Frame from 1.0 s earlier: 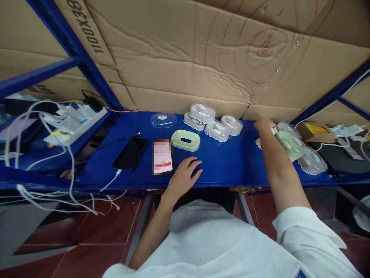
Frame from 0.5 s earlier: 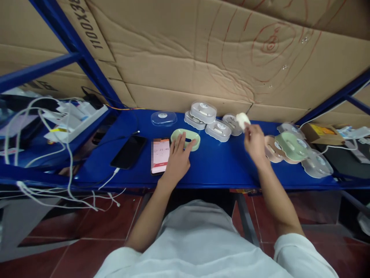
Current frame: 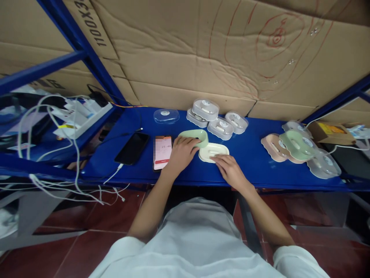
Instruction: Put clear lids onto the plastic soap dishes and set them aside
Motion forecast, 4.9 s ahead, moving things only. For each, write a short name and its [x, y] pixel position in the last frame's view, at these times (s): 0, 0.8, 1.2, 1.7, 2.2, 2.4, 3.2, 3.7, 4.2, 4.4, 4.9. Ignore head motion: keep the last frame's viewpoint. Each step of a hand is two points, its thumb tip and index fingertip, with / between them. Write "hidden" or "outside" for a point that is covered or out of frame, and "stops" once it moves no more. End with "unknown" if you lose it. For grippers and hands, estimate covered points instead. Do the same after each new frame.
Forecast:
green slotted soap dish tray: [194, 138] [213, 156] [213, 156] [213, 156] [213, 156] [213, 156] [210, 143] [210, 149] [210, 159] [210, 147] [207, 153]
clear lid with round sticker: [166, 116] [166, 116] [172, 117] [214, 150] [211, 153] [210, 153] [210, 148] [209, 157] [210, 168] [211, 154] [208, 155]
left hand: [198, 148]/[202, 143] [192, 140]/[197, 136] [178, 123]/[174, 116] [211, 157]/[213, 149] [206, 164]/[209, 154] [206, 164]/[209, 154] [202, 167]/[206, 148] [199, 174]/[204, 153] [201, 183]/[204, 163] [203, 174]/[206, 155] [204, 171]/[204, 150]
right hand: [218, 165]/[210, 157] [223, 163]/[218, 152] [222, 162]/[220, 152] [222, 164]/[223, 148] [222, 166]/[220, 152] [223, 166]/[219, 152] [221, 168]/[221, 148] [222, 171]/[219, 154] [226, 179]/[220, 164] [222, 171]/[220, 153] [220, 169]/[218, 151]

